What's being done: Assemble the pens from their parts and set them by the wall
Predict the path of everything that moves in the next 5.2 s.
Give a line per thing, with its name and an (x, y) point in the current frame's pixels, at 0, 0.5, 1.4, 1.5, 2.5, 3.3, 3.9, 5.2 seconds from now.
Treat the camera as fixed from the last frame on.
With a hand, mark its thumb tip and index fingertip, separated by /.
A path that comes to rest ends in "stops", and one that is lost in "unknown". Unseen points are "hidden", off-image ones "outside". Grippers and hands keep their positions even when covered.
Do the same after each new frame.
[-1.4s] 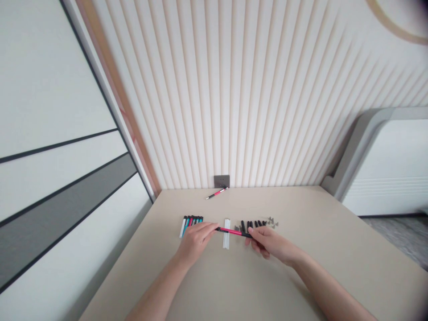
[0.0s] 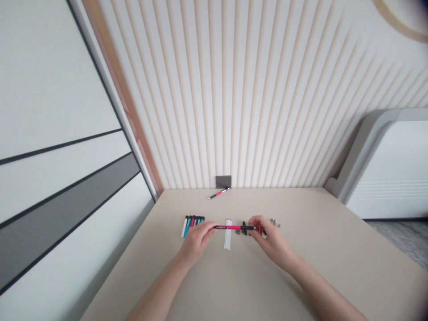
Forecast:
pink pen barrel with black clip: (228, 227) (231, 230) (230, 231) (230, 231) (218, 221) (228, 239) (210, 215) (181, 230)
black pen grip section: (247, 228) (245, 232) hidden hidden (258, 248) hidden hidden hidden
left hand: (213, 230)/(218, 227) (216, 231)/(220, 229) (218, 233)/(221, 230) (218, 232)/(221, 230) (206, 219)/(207, 224) (220, 231)/(220, 235) (201, 214)/(203, 213) (184, 218)/(185, 220)
right hand: (250, 229)/(248, 225) (248, 231)/(242, 230) (246, 234)/(240, 236) (246, 234)/(242, 238) (254, 244)/(253, 252) (237, 247)/(230, 244) (233, 254)/(228, 252) (227, 245)/(225, 249)

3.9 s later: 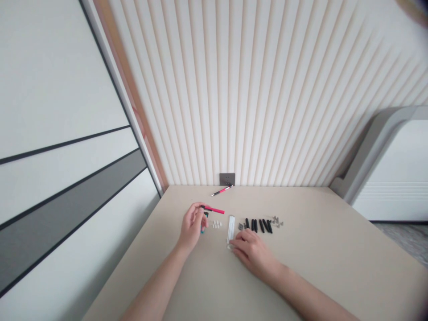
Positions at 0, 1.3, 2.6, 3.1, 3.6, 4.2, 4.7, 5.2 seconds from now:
pink pen barrel with black clip: (213, 210) (185, 224) (184, 224) (186, 218) stops
white ink refill: hidden hidden (244, 243) (245, 236) (231, 243) (234, 238) (218, 219) (225, 224)
left hand: (204, 209)/(207, 208) (188, 213)/(189, 215) (184, 212)/(187, 211) (208, 222)/(214, 220) (229, 245)/(233, 246) (222, 235)/(225, 239) (207, 223)/(211, 223) (216, 236)/(223, 234)
right hand: (235, 248)/(229, 246) (229, 240)/(226, 243) (239, 226)/(236, 228) (252, 239)/(247, 242) (234, 247)/(233, 251) (246, 241)/(247, 246) (255, 247)/(253, 246) (254, 242)/(253, 246)

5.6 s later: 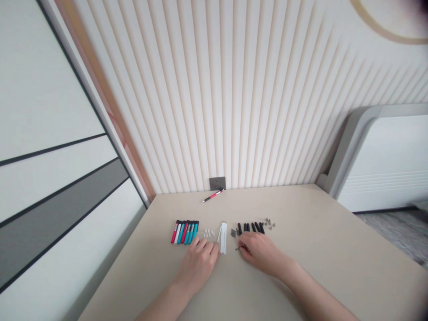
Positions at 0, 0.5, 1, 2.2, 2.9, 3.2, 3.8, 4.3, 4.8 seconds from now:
black pen grip section: (245, 258) (245, 258) (245, 258) (245, 258) (258, 224) (256, 226) (255, 228) hidden hidden
left hand: (216, 251)/(216, 253) (220, 255)/(218, 251) (222, 255)/(217, 252) (223, 253)/(227, 241) (222, 253)/(227, 247) stops
right hand: (245, 246)/(243, 251) (238, 242)/(235, 246) (236, 230)/(232, 233) (235, 239)/(234, 239) (254, 223)/(251, 217) (251, 226)/(249, 219) (252, 230)/(249, 224) (253, 229)/(251, 226) (254, 225)/(254, 226)

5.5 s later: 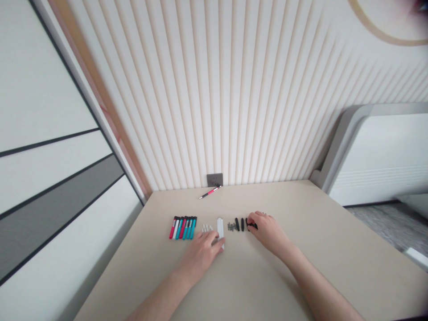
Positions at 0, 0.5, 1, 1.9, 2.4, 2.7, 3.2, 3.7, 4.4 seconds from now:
pink pen barrel with black clip: (214, 190) (214, 190) (214, 190) (214, 190) (214, 190) (215, 189) (221, 217) (225, 229) (232, 242)
black pen grip section: (205, 195) (205, 195) (205, 195) (205, 195) (205, 195) (205, 194) (203, 221) (209, 229) (223, 241)
left hand: (220, 248)/(225, 242) (220, 248)/(225, 241) (221, 248)/(225, 242) (222, 250)/(227, 242) (202, 199)/(204, 198) (203, 196)/(204, 198) (198, 224)/(202, 221) (203, 231)/(207, 228) (218, 244)/(217, 244)
right hand: (253, 226)/(250, 225) (251, 220)/(250, 220) (247, 226)/(246, 225) (242, 227)/(241, 232) (236, 232)/(237, 237) (237, 231)/(237, 235) (241, 220)/(235, 212) (235, 231)/(230, 227) (232, 240)/(228, 243)

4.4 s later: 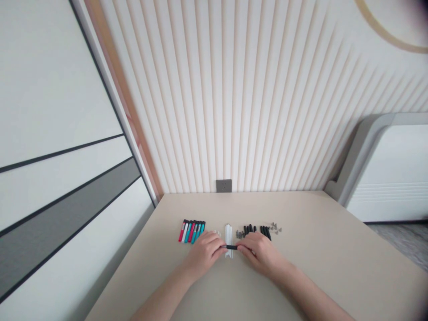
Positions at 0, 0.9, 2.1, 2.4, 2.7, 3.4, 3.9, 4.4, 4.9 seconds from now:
pink pen barrel with black clip: (241, 249) (240, 231) stops
black pen grip section: (231, 247) (224, 234) (219, 232) (219, 230) (219, 230) (221, 235) stops
left hand: (227, 250)/(225, 250) (214, 236)/(218, 234) (210, 232)/(212, 242) (211, 231)/(213, 233) (211, 231)/(211, 236) (213, 234)/(214, 232) (212, 233)/(213, 241) (211, 233)/(214, 240) (215, 237)/(215, 232)
right hand: (240, 247)/(237, 250) (248, 229)/(244, 231) (251, 230)/(244, 227) (251, 229)/(245, 226) (251, 229)/(245, 227) (252, 227)/(246, 229) stops

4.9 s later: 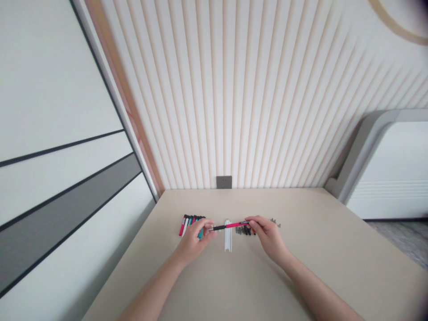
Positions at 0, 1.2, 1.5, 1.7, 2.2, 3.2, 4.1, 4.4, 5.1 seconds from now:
pink pen barrel with black clip: (237, 225) (248, 216) (250, 251) (250, 254) stops
black pen grip section: (219, 228) (210, 217) (214, 220) (215, 222) (216, 223) (211, 218) (222, 235) (222, 235) (217, 225)
white ink refill: hidden (225, 213) (228, 218) (229, 220) (230, 222) (238, 218) (232, 227) (232, 228) (235, 225)
left hand: (213, 231)/(214, 227) (206, 221)/(206, 221) (208, 224)/(209, 222) (210, 225)/(210, 224) (211, 225)/(211, 226) (207, 222)/(207, 221) (215, 234)/(219, 234) (216, 234)/(219, 234) (210, 226)/(212, 224)
right hand: (251, 221)/(245, 223) (261, 215)/(256, 215) (262, 242)/(255, 244) (263, 246)/(256, 247) (258, 251)/(250, 243) (253, 220)/(251, 222) (245, 228)/(242, 232) (245, 228)/(243, 232) (248, 225)/(246, 229)

